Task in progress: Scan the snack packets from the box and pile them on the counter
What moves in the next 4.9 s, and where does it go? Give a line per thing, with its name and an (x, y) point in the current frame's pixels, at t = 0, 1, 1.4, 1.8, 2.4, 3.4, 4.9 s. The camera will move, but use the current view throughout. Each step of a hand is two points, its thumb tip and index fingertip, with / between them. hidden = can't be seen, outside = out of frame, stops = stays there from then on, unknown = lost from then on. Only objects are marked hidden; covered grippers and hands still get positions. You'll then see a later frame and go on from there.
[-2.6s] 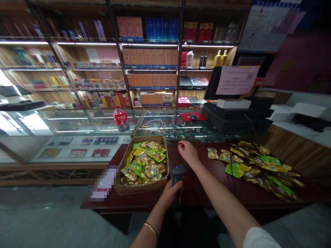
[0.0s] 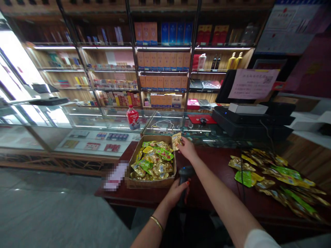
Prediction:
green snack packet: (244, 178) (206, 172) (208, 173) (209, 174) (185, 147) (159, 145) (159, 145)
gold snack packet: (235, 163) (235, 163) (235, 163) (235, 163) (235, 163) (209, 166) (184, 147)
right hand: (177, 143)/(179, 140) (204, 178)/(208, 170) (206, 178)/(211, 174) (207, 178)/(210, 174) (184, 149)/(184, 148) (205, 174)/(205, 167) (188, 146)/(188, 144)

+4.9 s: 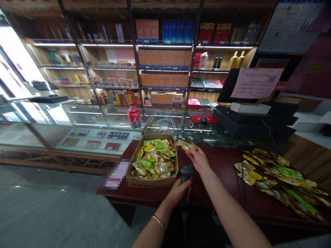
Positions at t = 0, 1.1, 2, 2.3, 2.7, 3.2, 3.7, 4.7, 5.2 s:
gold snack packet: (244, 167) (218, 166) (213, 167) (212, 168) (209, 169) (209, 169) (211, 167) hidden hidden
yellow snack packet: (250, 178) (250, 178) (250, 178) (250, 178) (250, 178) (250, 178) (250, 178) (250, 178) (232, 172)
right hand: (189, 145)/(189, 143) (206, 173)/(210, 168) (214, 169)/(219, 164) (213, 169)/(218, 164) (210, 171)/(214, 164) (210, 171)/(214, 165) (212, 167)/(215, 163) (223, 174)/(233, 170) (222, 177)/(222, 170)

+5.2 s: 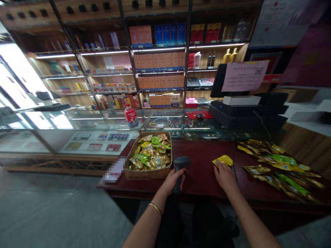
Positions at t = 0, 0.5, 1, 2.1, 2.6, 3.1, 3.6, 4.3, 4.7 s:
black handheld barcode scanner: (181, 163) (183, 165) (184, 166) (191, 172) (191, 170) (181, 163) (181, 163) (182, 162) (190, 170)
yellow snack packet: (223, 161) (210, 166) (209, 166) (211, 163) (208, 164) (171, 138) (154, 148) stops
gold snack packet: (257, 170) (257, 170) (257, 170) (257, 170) (257, 170) (257, 170) (257, 170) (215, 161) (211, 163)
left hand: (183, 170)/(185, 171) (184, 173)/(186, 173) (185, 173)/(187, 174) (192, 181)/(190, 183) (193, 178)/(191, 181) (183, 170)/(185, 173) (184, 169)/(185, 171) (184, 169)/(185, 172) (191, 179)/(189, 180)
right hand: (215, 167)/(216, 161) (212, 170)/(209, 166) (210, 167)/(213, 162) (214, 165)/(213, 163) (210, 165)/(210, 163) (171, 137)/(172, 136) (220, 158)/(226, 155) (208, 166)/(206, 162) (212, 164)/(210, 157)

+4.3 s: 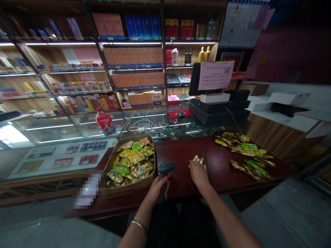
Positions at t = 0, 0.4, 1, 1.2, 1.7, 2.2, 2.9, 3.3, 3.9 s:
black handheld barcode scanner: (165, 168) (174, 175) (174, 175) (174, 174) (173, 176) (167, 171) (165, 168) (165, 168) (168, 171)
gold snack packet: (197, 161) (194, 163) (190, 162) (189, 163) (185, 165) (156, 151) hidden hidden hidden
gold snack packet: (237, 165) (237, 165) (237, 165) (237, 165) (237, 165) (237, 165) (237, 165) (225, 162) (193, 161)
left hand: (168, 176)/(170, 178) (176, 185)/(174, 185) (177, 184)/(175, 187) (176, 184)/(175, 188) (177, 185)/(176, 187) (169, 177)/(171, 178) (168, 175)/(170, 175) (168, 175)/(170, 175) (169, 180)/(170, 181)
right hand: (192, 166)/(190, 161) (195, 163)/(193, 156) (195, 165)/(191, 155) (194, 166)/(189, 156) (192, 168)/(187, 159) (159, 151)/(158, 144) (202, 163)/(210, 158) (206, 166)/(212, 159) (193, 165)/(195, 155)

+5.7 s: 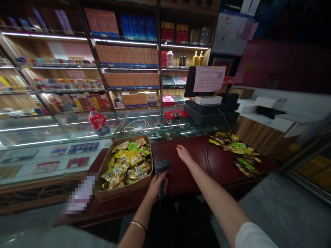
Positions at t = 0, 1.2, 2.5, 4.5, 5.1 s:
black handheld barcode scanner: (162, 167) hidden (163, 169) (158, 173) (163, 169)
bunch of gold, yellow and green snack packets: (229, 142) (217, 141) (204, 155) stops
yellow snack packet: (214, 142) (207, 144) (182, 175) (116, 168) (116, 168)
right hand: (172, 148)/(174, 145) (206, 139)/(211, 136) (184, 175)/(187, 166) (143, 148)/(144, 144) (193, 165)/(194, 162)

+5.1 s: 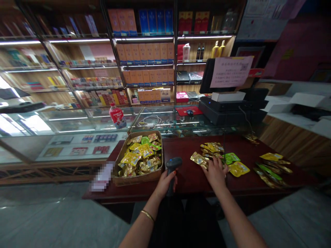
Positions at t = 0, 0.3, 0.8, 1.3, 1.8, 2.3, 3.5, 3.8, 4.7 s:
black handheld barcode scanner: (173, 164) (179, 168) (178, 168) (178, 168) (174, 165) (170, 166) (183, 171) (184, 173) (178, 171)
gold snack packet: (199, 160) (193, 159) (192, 159) (191, 160) (182, 148) hidden hidden hidden hidden
gold snack packet: hidden hidden hidden hidden hidden (198, 161) (199, 162) (199, 161) (157, 133)
left hand: (175, 171)/(177, 170) (180, 177)/(180, 177) (181, 176)/(179, 178) (180, 175)/(179, 178) (177, 172)/(177, 177) (176, 170)/(176, 177) (185, 182)/(182, 181) (185, 184)/(184, 182) (182, 178)/(181, 178)
right hand: (205, 165)/(206, 162) (196, 164)/(196, 160) (196, 164)/(196, 161) (194, 166)/(195, 161) (182, 152)/(186, 147) (173, 147)/(173, 143) (204, 158)/(204, 157) (205, 159)/(205, 158) (162, 131)/(163, 129)

